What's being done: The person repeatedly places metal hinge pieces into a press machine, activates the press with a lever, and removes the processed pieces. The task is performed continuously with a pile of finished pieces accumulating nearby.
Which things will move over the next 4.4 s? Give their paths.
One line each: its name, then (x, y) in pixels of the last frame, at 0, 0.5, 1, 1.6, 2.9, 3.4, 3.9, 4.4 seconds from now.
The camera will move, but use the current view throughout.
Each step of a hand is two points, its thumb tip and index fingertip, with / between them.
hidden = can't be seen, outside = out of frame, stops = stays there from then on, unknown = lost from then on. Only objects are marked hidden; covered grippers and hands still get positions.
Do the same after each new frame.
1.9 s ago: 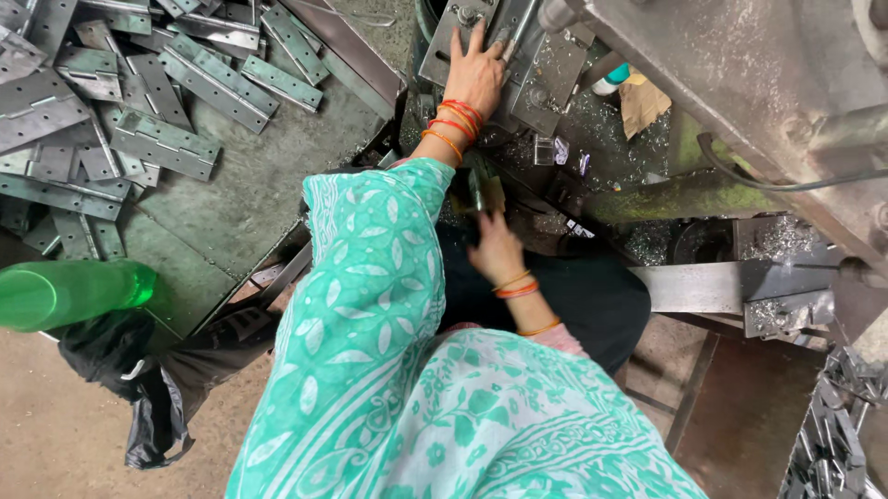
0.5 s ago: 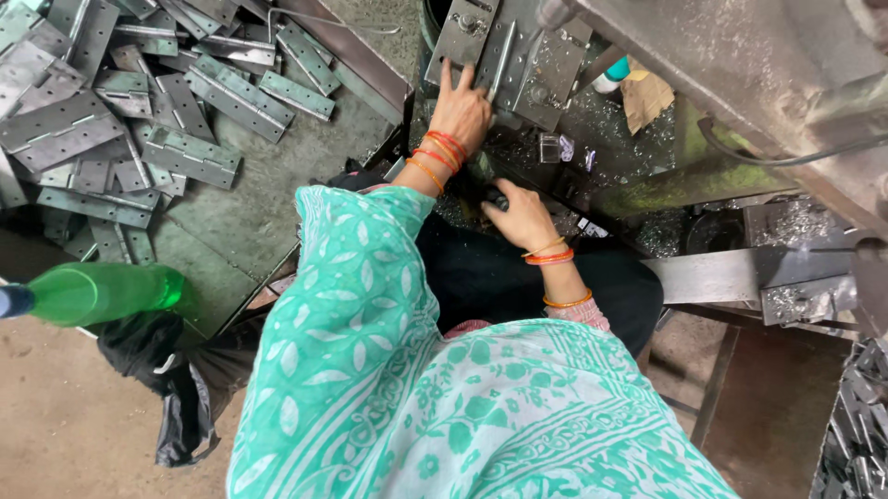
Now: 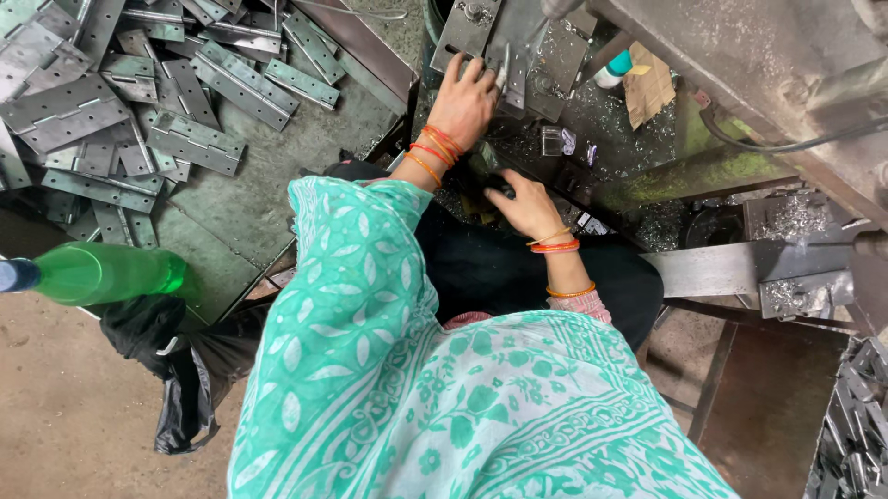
press lever with black grip: (493, 169) (494, 151) (494, 151) (483, 183) (483, 178) (490, 161) (485, 176) (470, 138)
steel hinge: (505, 69) (542, 72) (502, 56) (506, 47) (521, 18) (519, 13) outside outside
steel hinge: (194, 141) (194, 141) (194, 141) (194, 141) (194, 141) (194, 141) (194, 141) (199, 123)
left hand: (493, 100)/(492, 88) (514, 56)/(511, 36) (494, 107)/(487, 70) (493, 91)/(495, 56) (507, 47)/(510, 34) (516, 44)/(508, 24) (494, 38)/(486, 14) (208, 123)/(157, 125)
right hand: (489, 192)/(500, 172) (553, 97)/(564, 87) (505, 121)/(507, 102) (469, 221)/(475, 189) (467, 215)/(473, 186) (488, 191)/(496, 166) (474, 210)/(479, 181) (474, 171)/(478, 151)

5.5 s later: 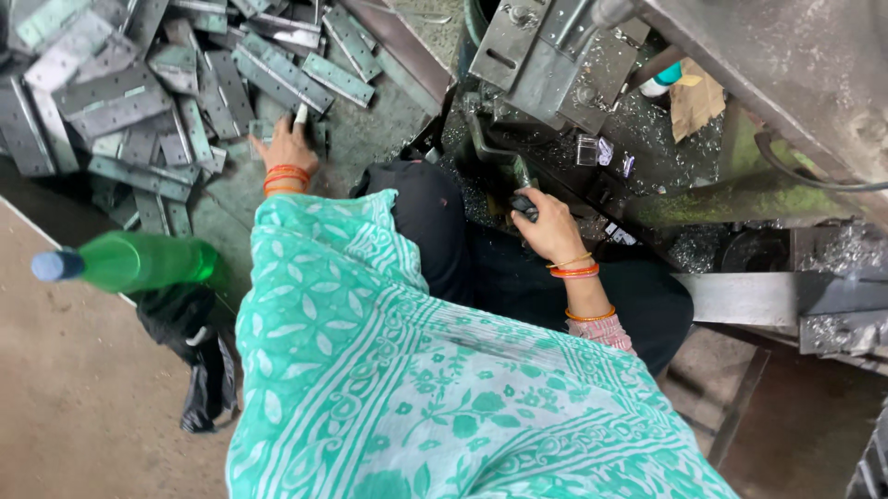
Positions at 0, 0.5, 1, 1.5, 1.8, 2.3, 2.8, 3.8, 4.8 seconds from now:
press lever with black grip: (520, 173) (511, 174) (511, 178) (518, 180) (507, 197) (512, 192) (516, 185) (509, 197) (512, 191)
steel hinge: (287, 134) (320, 193) (544, 82) (549, 65) (548, 55) (558, 39) (555, 55) (557, 35) (561, 28)
left hand: (308, 138)/(303, 98) (323, 176)/(305, 135) (531, 137)/(534, 82) (531, 129)/(539, 96) (525, 117)/(535, 87) (546, 75)/(542, 42) (537, 90)/(532, 79) (545, 78)/(542, 68) (547, 61)/(541, 47)
right hand: (515, 214)/(520, 193) (508, 216)/(515, 195) (515, 221)/(521, 197) (517, 223)/(524, 196) (495, 234)/(502, 209) (501, 233)/(514, 200) (509, 222)/(518, 195) (489, 237)/(495, 213) (502, 230)/(511, 203)

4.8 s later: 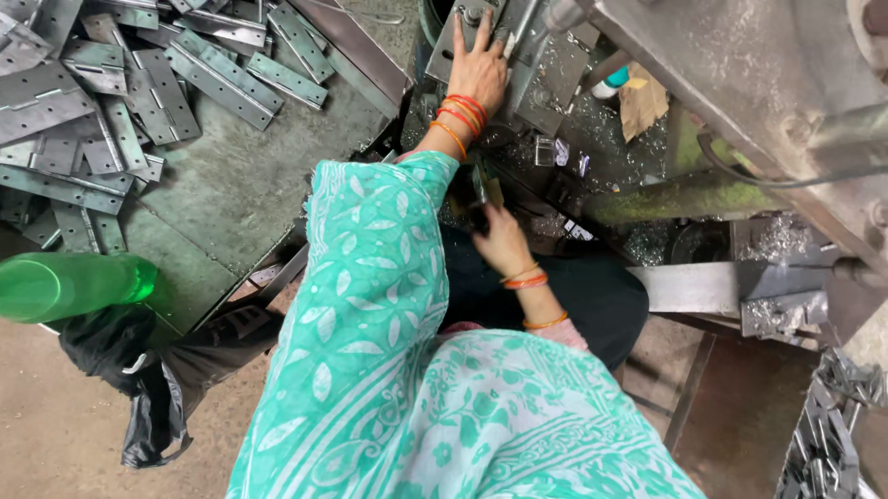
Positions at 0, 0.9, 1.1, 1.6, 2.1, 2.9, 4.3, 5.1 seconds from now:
steel hinge: (523, 28) (505, 109) (503, 88) (499, 92) (499, 79) (502, 71) (507, 61) (513, 53)
left hand: (511, 60)/(504, 46) (485, 122)/(497, 99) (486, 102)/(481, 89) (472, 67)/(465, 38) (486, 129)/(478, 97) (489, 119)/(483, 94) (487, 85)/(490, 74) (503, 88)/(495, 76)
right hand: (471, 231)/(479, 204) (482, 211)/(492, 190) (519, 174)/(534, 147) (511, 134)/(519, 95) (495, 206)/(511, 169) (456, 245)/(463, 211) (455, 244)/(462, 213) (462, 236)/(470, 207)

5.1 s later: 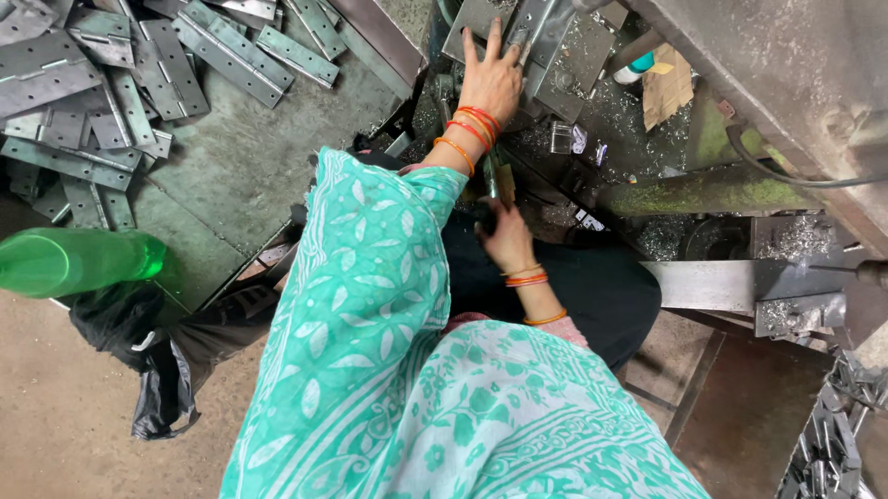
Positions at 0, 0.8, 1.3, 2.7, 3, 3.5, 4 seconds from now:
press lever with black grip: (491, 183) (493, 197) (491, 146) (503, 178) (500, 178) (499, 170) (485, 197)
steel hinge: (536, 33) (540, 16) (549, 4) (549, 4) (549, 4) (549, 4) hidden
steel hinge: (241, 61) (241, 61) (249, 52) (393, 93) (514, 81) (524, 63) (522, 61)
left hand: (524, 71)/(517, 58) (526, 70)/(512, 50) (265, 48)/(207, 33) (373, 106)/(359, 40) (490, 77)/(509, 40) (509, 115)/(493, 88) (512, 96)/(508, 67)
right hand: (475, 224)/(484, 195) (473, 228)/(481, 196) (485, 183)/(494, 160) (493, 218)/(501, 197) (493, 214)/(505, 191) (490, 209)/(502, 181) (466, 235)/(472, 208)

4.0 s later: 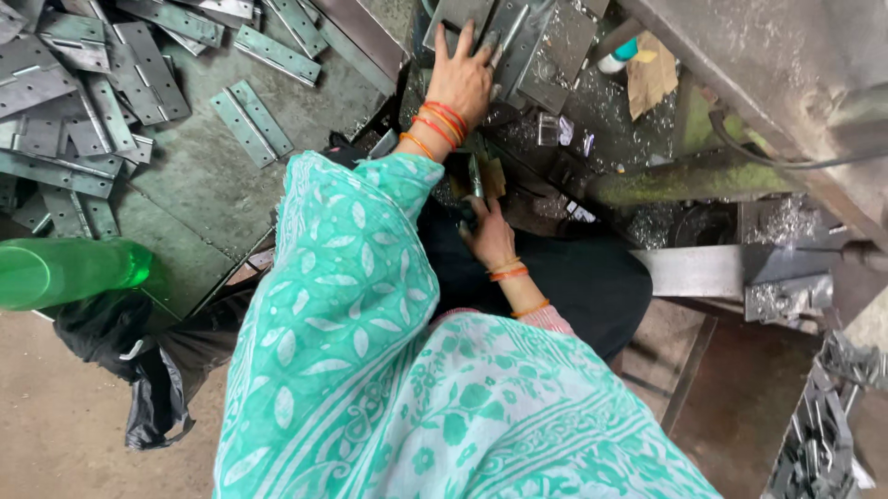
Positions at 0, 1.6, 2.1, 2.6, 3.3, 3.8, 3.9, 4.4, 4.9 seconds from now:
press lever with black grip: (476, 184) (485, 159) (481, 168) (472, 184) (462, 189) (475, 178) (480, 173) (480, 173) (476, 163)
steel hinge: (508, 44) (520, 11) (521, 7) (520, 8) (510, 62) (503, 106) (505, 94) (490, 72) (501, 54)
left hand: (499, 80)/(494, 50) (516, 39)/(504, 31) (516, 23)/(505, 15) (512, 21)/(508, 19) (471, 126)/(472, 112) (481, 113)/(481, 97) (481, 107)/(480, 87) (458, 60)/(465, 21) (481, 102)/(481, 73)
right hand: (458, 224)/(463, 197) (478, 195)/(489, 168) (474, 216)/(482, 179) (451, 218)/(457, 191) (461, 219)/(469, 197) (476, 197)/(487, 174) (495, 176)/(512, 147) (506, 117)/(511, 91) (469, 211)/(480, 177)

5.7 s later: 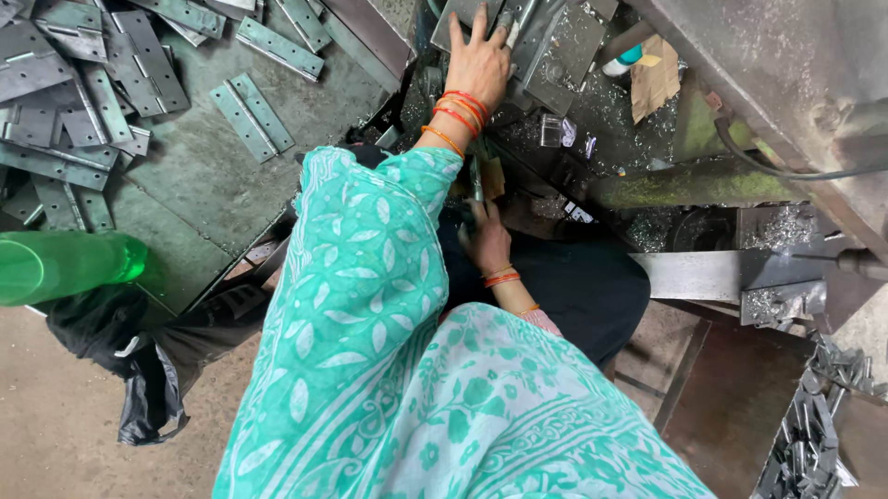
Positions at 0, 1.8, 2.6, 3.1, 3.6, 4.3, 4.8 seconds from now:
press lever with black grip: (477, 183) (487, 163) (485, 157) (490, 165) (487, 169) (487, 174) (483, 186)
steel hinge: (524, 28) (540, 3) (540, 3) (540, 3) (540, 3) hidden hidden
steel hinge: (251, 118) (251, 118) (266, 118) (371, 51) (513, 70) (514, 57) (514, 52)
right hand: (459, 220)/(467, 189) (482, 202)/(489, 180) (480, 196)/(487, 175) (487, 205)/(494, 185) (486, 203)/(495, 182) (484, 209)/(494, 184) (469, 226)/(477, 196)

